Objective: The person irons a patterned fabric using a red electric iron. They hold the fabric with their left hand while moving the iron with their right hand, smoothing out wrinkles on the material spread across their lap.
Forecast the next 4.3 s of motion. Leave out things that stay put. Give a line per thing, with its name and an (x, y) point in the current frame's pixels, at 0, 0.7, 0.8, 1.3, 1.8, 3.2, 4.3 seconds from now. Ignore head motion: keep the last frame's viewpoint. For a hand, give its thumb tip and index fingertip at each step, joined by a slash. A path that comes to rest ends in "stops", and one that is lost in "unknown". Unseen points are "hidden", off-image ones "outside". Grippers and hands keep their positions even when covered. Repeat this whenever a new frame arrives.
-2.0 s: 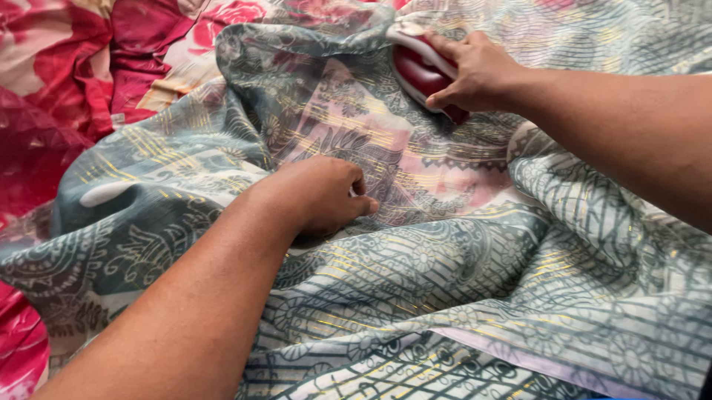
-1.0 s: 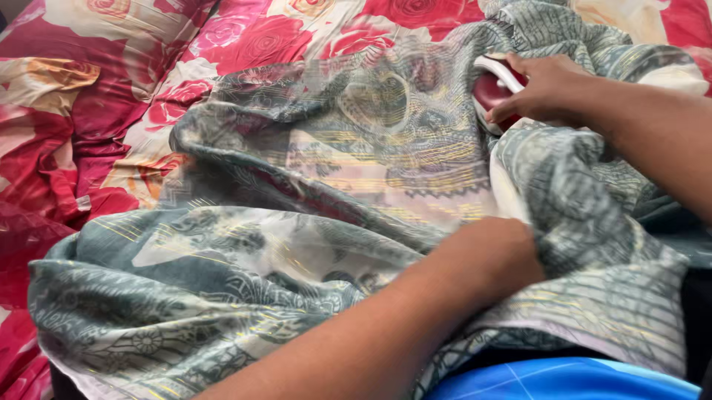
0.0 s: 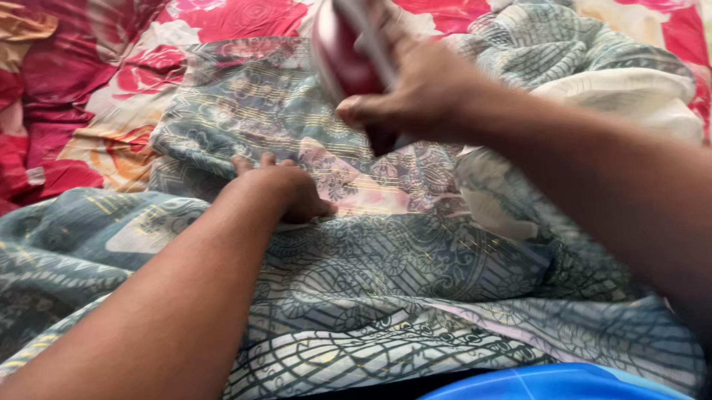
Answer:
red and white electric iron: (354, 61) (423, 114) (402, 132) (393, 72) (386, 118) (345, 95) (351, 156)
grey-green patterned fabric: (389, 239) (377, 240) (379, 240) (367, 243) stops
left hand: (338, 211)/(309, 188) (349, 206)/(315, 203) (353, 204)/(323, 198) (359, 209)/(331, 202) (364, 210)/(333, 201) (359, 214)/(335, 207) (354, 219)/(337, 213)
right hand: (351, 119)/(371, 29) (409, 139)/(436, 64) (396, 163)/(420, 85) (384, 93)/(400, 41) (373, 143)/(398, 76) (337, 112)/(353, 67) (362, 196)/(353, 119)

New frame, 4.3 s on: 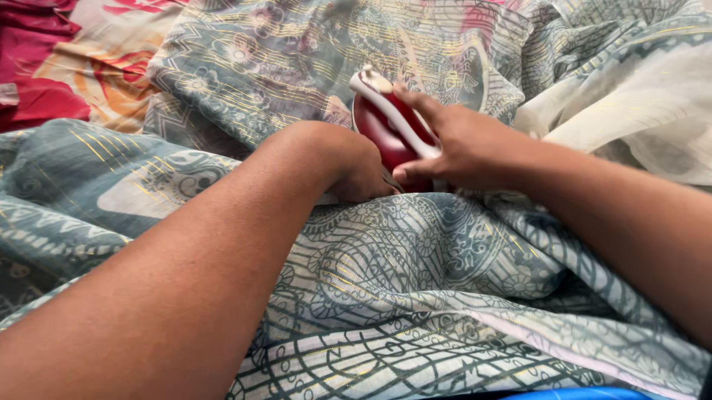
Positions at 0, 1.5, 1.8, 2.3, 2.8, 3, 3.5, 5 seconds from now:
red and white electric iron: (392, 130) (352, 94) (398, 121) (373, 38) (469, 61) (433, 84) (474, 126) (618, 129)
grey-green patterned fabric: (395, 233) (385, 234) (390, 231) (382, 233) (391, 233) (398, 234) (399, 231) (500, 259)
left hand: (388, 204)/(365, 192) (373, 208)/(350, 196) (389, 190)/(365, 172) (386, 190)/(346, 187) (390, 196)/(356, 182) (389, 199)/(355, 183) (374, 209)/(363, 182) outside/(653, 268)
right hand: (399, 178)/(399, 85) (352, 143)/(358, 55) (402, 165)/(414, 86) (368, 47)/(394, 35) (447, 79)/(501, 13) (414, 115)/(449, 43) (445, 164)/(485, 79) outside/(711, 39)

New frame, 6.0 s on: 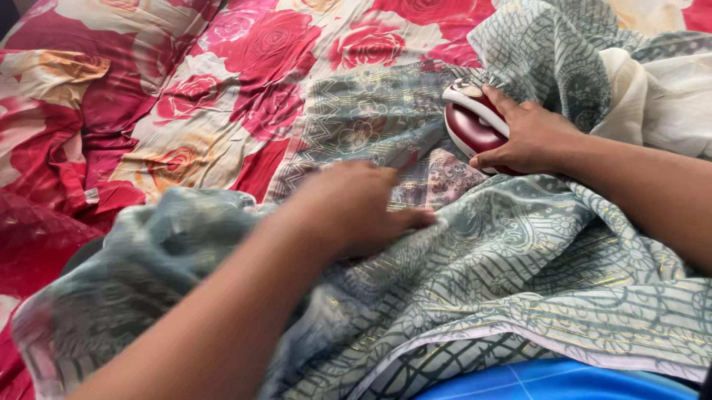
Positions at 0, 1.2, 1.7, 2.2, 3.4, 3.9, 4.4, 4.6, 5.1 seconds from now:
red and white electric iron: (478, 126) (453, 121) (378, 166) (420, 165) (409, 89) (405, 139) (372, 97) (384, 129) (348, 101)
grey-green patterned fabric: (445, 244) (442, 246) (445, 241) (442, 240) (427, 230) (434, 230) (427, 229) (432, 227) (430, 222)
left hand: (440, 221)/(394, 182) (412, 247)/(436, 225) (416, 246)/(404, 244) (418, 237)/(405, 240) (398, 270)/(400, 249) (407, 245)/(406, 235) (401, 265)/(404, 245) (406, 260)/(408, 242) (411, 256)/(413, 243)
right hand: (473, 167)/(491, 81) (447, 145)/(469, 76) (394, 206)/(380, 135) (446, 209)/(424, 127) (419, 119)/(430, 62) (419, 177)/(427, 112) (385, 125)/(389, 64) (404, 163)/(408, 98) (365, 128)/(370, 91)

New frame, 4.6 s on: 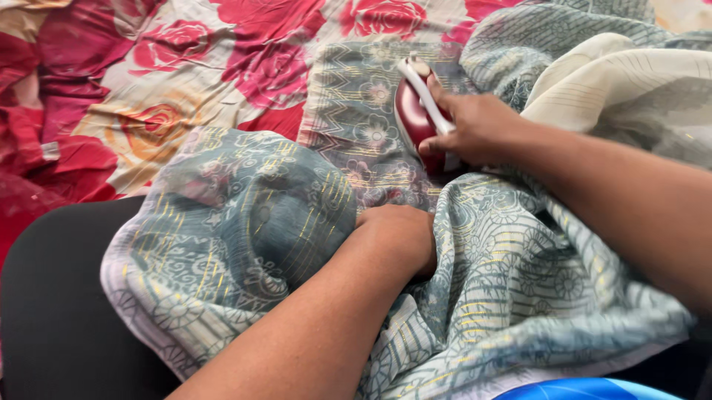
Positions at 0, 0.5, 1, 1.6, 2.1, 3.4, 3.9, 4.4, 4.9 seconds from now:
red and white electric iron: (423, 116) (381, 76) (399, 118) (351, 70) (366, 119) (330, 101) (350, 150) (330, 145) (454, 153)
grey-green patterned fabric: (451, 228) (451, 222) (456, 227) (455, 218) (461, 227) (460, 223) (469, 227) (449, 223) (454, 233)
left hand: (421, 261)/(421, 240) (428, 259)/(427, 242) (426, 256)/(426, 240) (434, 254)/(432, 236) (430, 255)/(431, 238) (435, 259)/(432, 245) (426, 260)/(425, 244) (416, 261)/(419, 245) (419, 259)/(425, 244)
right hand: (424, 153)/(437, 80) (383, 108)/(392, 65) (400, 153)/(405, 81) (344, 88)/(360, 56) (369, 152)/(367, 85) (340, 131)/(328, 69) (374, 194)/(346, 123) (358, 184)/(325, 121) (471, 194)/(449, 118)

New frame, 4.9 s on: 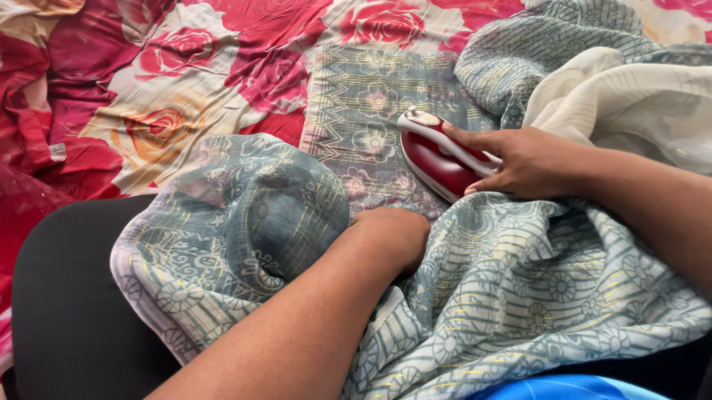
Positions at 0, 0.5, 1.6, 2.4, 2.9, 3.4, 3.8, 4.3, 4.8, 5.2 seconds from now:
red and white electric iron: (445, 157) (425, 125) (501, 144) (438, 155) (330, 159) (484, 119) (407, 126) (390, 108) (435, 84) (345, 128)
grey-green patterned fabric: (445, 233) (437, 226) (431, 232) (422, 231) (404, 235) (415, 231) (408, 230) (402, 222) stops
left hand: (410, 257)/(417, 244) (396, 266)/(405, 243) (346, 193)/(328, 147) (326, 199)/(297, 155) (314, 179)/(281, 129) (338, 192)/(305, 153) (339, 192)/(302, 142) (345, 197)/(305, 175) (348, 197)/(309, 151) (353, 201)/(310, 150)
right hand: (461, 196)/(441, 123) (434, 163)/(431, 91) (518, 178)/(505, 109) (455, 195)/(435, 134) (353, 203)/(331, 137) (480, 157)/(497, 84) (409, 156)/(413, 86) (388, 135)/(391, 73) (427, 111)/(450, 48) (351, 157)/(349, 94)

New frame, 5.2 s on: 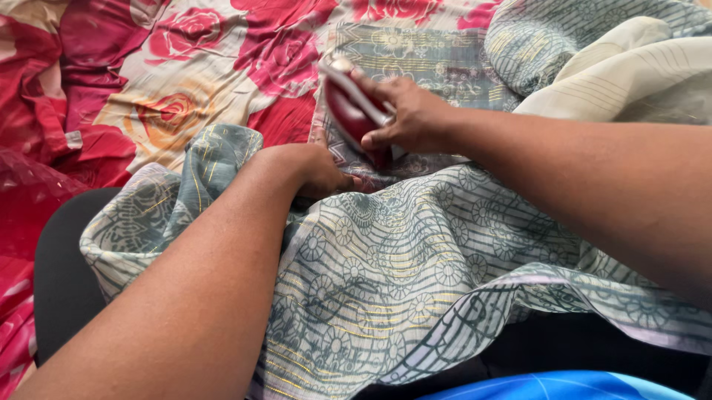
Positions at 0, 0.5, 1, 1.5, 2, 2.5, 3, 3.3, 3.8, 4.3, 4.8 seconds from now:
red and white electric iron: (356, 114) (423, 132) (551, 85) (535, 85) (536, 78) (475, 94) (444, 130) (444, 130) (444, 130) (444, 130) (441, 123)
grey-green patterned fabric: (417, 217) (423, 219) (440, 207) (438, 210) (448, 204) (468, 216) (435, 233) (466, 242) (491, 285) (507, 294) (468, 229)
left hand: (364, 192)/(320, 137) (355, 190)/(299, 120) (341, 147)/(301, 141) (350, 160)/(338, 177) (369, 84)/(293, 39) (479, 329)/(437, 272) (389, 340)/(368, 310) (406, 285)/(387, 267) outside/(217, 385) (321, 163)/(283, 181) (334, 148)/(326, 161)
right hand: (362, 146)/(360, 78) (449, 173)/(428, 101) (549, 136)/(580, 49) (525, 130)/(565, 68) (522, 125)/(575, 65) (479, 146)/(501, 61) (501, 247)/(459, 235) (557, 323)/(544, 311) outside (667, 189)/(594, 140) (444, 162)/(477, 107)

